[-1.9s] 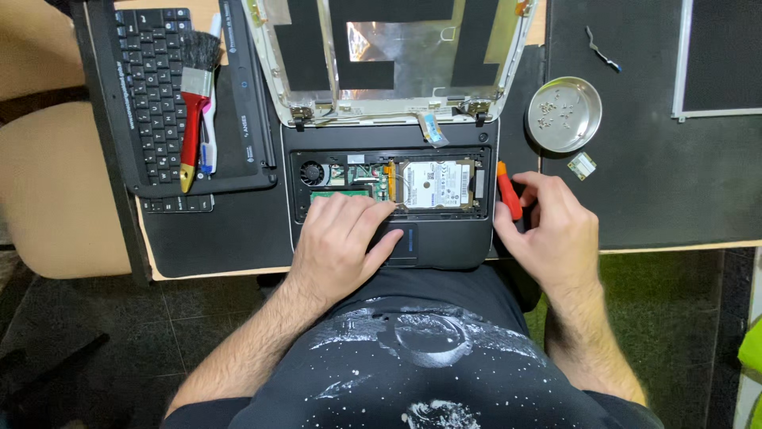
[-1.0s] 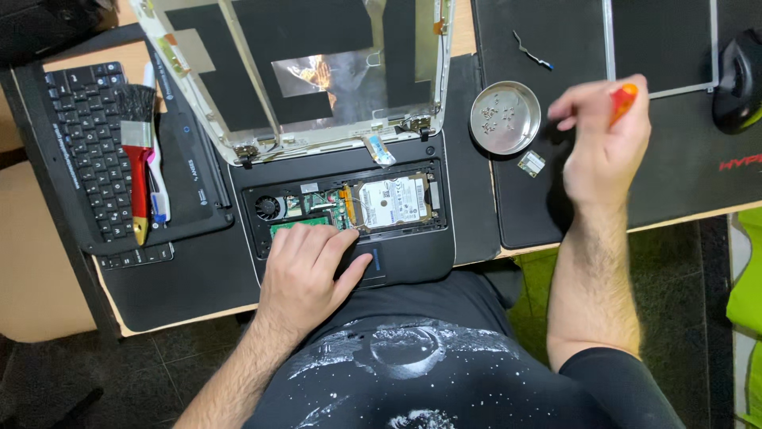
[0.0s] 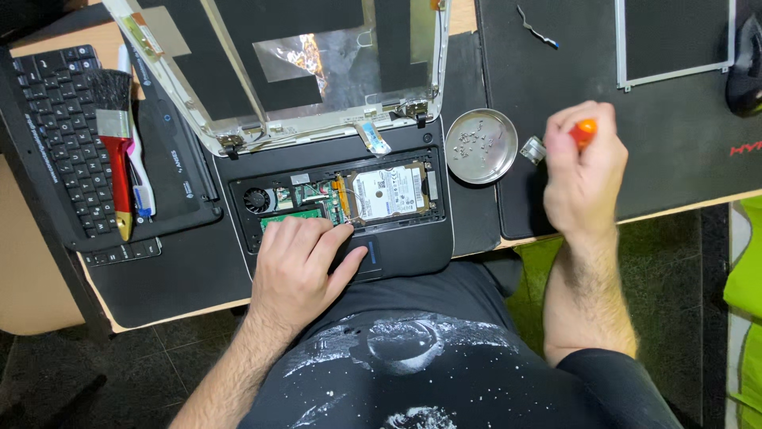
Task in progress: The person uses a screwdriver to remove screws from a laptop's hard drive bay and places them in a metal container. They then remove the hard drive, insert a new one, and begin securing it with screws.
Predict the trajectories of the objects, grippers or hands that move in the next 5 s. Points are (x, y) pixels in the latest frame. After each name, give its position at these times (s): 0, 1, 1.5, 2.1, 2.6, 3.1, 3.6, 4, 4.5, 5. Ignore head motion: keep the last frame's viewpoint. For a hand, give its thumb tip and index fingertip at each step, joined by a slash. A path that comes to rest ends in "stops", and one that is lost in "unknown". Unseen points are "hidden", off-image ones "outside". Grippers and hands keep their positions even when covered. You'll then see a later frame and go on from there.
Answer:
orange-red handled screwdriver: (580, 133) (549, 166) (540, 178) (468, 203) (460, 208) (459, 213) (486, 205) (488, 199) stops
left hand: (361, 247)/(349, 230) (363, 245)/(351, 229) (362, 249)/(345, 232) (403, 227)/(394, 214) (396, 222)/(392, 224) (398, 223)/(392, 224) (411, 236)/(397, 217) (437, 261)/(426, 222) stops
right hand: (555, 121)/(564, 140) (543, 154)/(558, 155) (527, 174)/(563, 163) (458, 194)/(493, 182) (444, 199)/(481, 189) (429, 215)/(474, 191) (468, 207)/(497, 165) (473, 200)/(499, 158) (462, 197)/(489, 160) (460, 197)/(489, 161)

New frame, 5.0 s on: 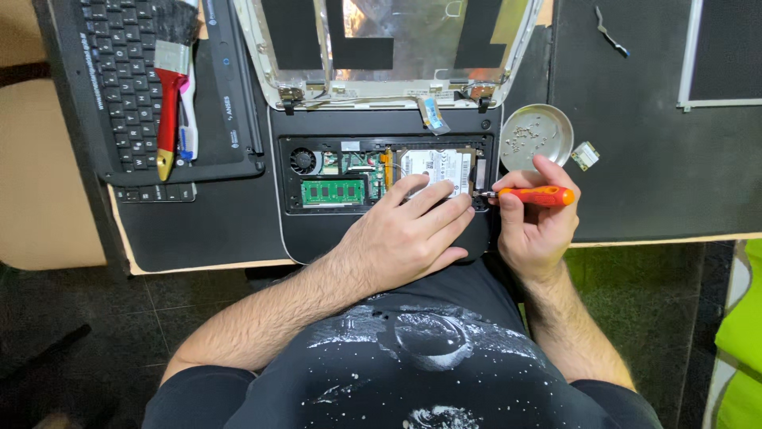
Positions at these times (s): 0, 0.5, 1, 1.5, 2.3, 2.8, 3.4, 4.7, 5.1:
orange-red handled screwdriver: (527, 195) (526, 196) (520, 194) (514, 195) (510, 191) (508, 189) (511, 192) (489, 190) (496, 191)
right hand: (505, 191)/(539, 159) (499, 191)/(534, 161) (499, 199)/(557, 170) (492, 198)/(546, 186) (488, 196)/(534, 186) (488, 192)/(534, 179) (499, 191)/(540, 179) (488, 196)/(518, 189) (498, 194)/(494, 182)

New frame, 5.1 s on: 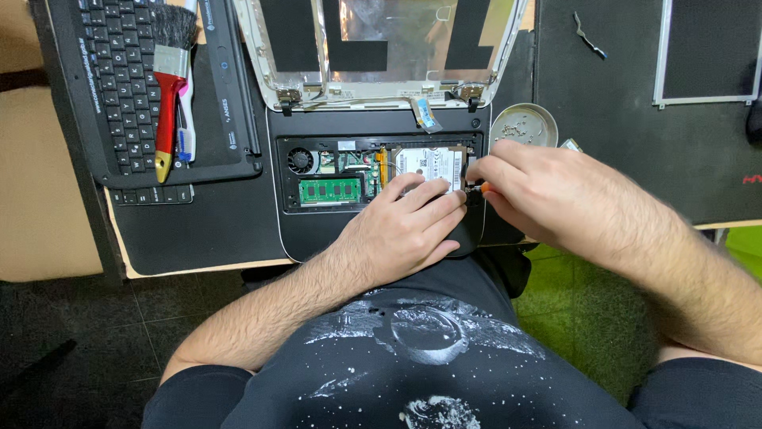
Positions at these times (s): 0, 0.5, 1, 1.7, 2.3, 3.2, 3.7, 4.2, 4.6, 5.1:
right hand: (487, 189)/(483, 178) (484, 193)/(491, 191) (520, 192)/(521, 203) (525, 200)/(509, 201) (483, 192)/(513, 200) (524, 203)/(505, 202) (520, 200)/(509, 202) (512, 194)/(506, 198) (519, 198)/(505, 200) (511, 195)/(509, 199)

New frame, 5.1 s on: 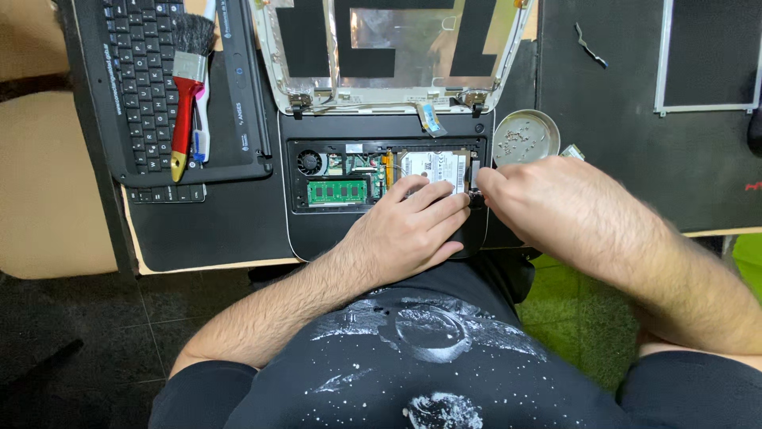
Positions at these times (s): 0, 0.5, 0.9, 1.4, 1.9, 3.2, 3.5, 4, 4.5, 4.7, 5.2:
orange-red handled screwdriver: hidden (639, 151) (602, 149) (587, 153) (590, 153) (511, 186) (510, 191) (514, 195) (503, 201) (498, 198) (493, 200)
left hand: (461, 245)/(464, 210) (461, 246)/(467, 211) (471, 238)/(482, 195) (478, 235)/(482, 183) (476, 241)/(478, 177) (455, 199)/(451, 192) (454, 198)/(451, 194) (453, 199)/(448, 196) (454, 201)/(442, 199) (453, 202)/(440, 200) (451, 205)/(441, 205)
right hand: (514, 199)/(513, 202) (604, 148)/(625, 139) (590, 140)/(609, 134) (567, 144)/(600, 139) (575, 143)/(606, 137) (505, 187)/(543, 164) (499, 191)/(540, 170) (499, 197)/(539, 175) (477, 201)/(522, 178) (473, 204)/(541, 179) (468, 209)/(533, 192)

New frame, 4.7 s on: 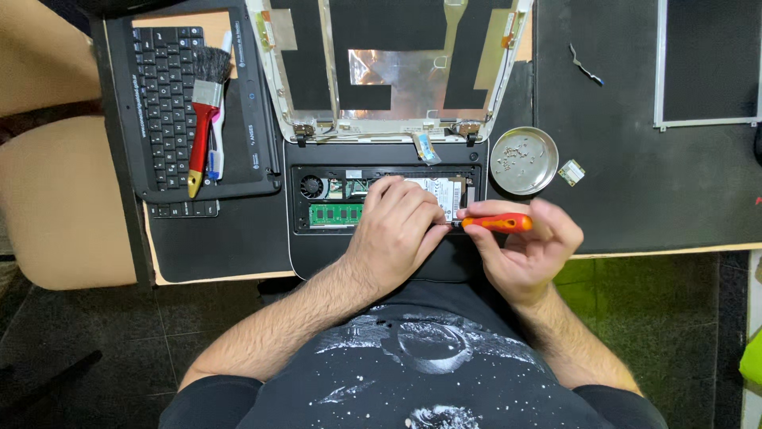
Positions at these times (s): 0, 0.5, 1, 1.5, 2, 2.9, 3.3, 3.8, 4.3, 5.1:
orange-red handled screwdriver: (491, 222) (486, 223) (492, 218) (495, 215) (515, 176) (509, 175) (507, 175) (524, 180) (515, 185) (525, 174)
left hand: (450, 222)/(437, 220) (448, 225)/(438, 225) (444, 222)/(439, 221) (446, 221)/(440, 218) (463, 238)/(456, 198) (470, 229)/(463, 190) (469, 229)/(461, 189) (466, 212)/(456, 185) (458, 203)/(454, 199) (464, 217)/(450, 199)
right hand: (466, 226)/(531, 206) (463, 229)/(524, 217) (470, 225)/(534, 206) (472, 223)/(537, 201) (497, 181)/(560, 159) (492, 180)/(547, 161) (489, 180)/(545, 161) (502, 187)/(581, 157) (493, 194)/(567, 160) (502, 184)/(575, 155)

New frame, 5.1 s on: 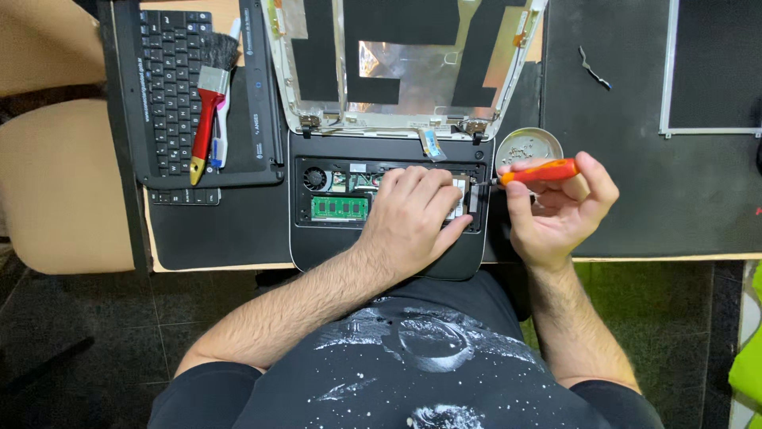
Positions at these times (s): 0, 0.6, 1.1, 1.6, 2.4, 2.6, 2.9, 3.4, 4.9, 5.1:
orange-red handled screwdriver: (532, 174) (516, 174) (512, 172) (510, 174) (504, 172) (501, 171) (501, 170) (501, 166) (501, 165) (507, 168)
left hand: (469, 214)/(456, 196) (469, 215)/(464, 193) (472, 218)/(469, 186) stops
right hand: (508, 183)/(583, 156) (495, 181)/(554, 160) (495, 179)/(548, 158) (493, 180)/(545, 160) (484, 178)/(525, 162) (482, 177)/(521, 161) (480, 173)/(517, 161) (482, 173)/(521, 153) (481, 173)/(515, 154) (489, 170)/(522, 156)

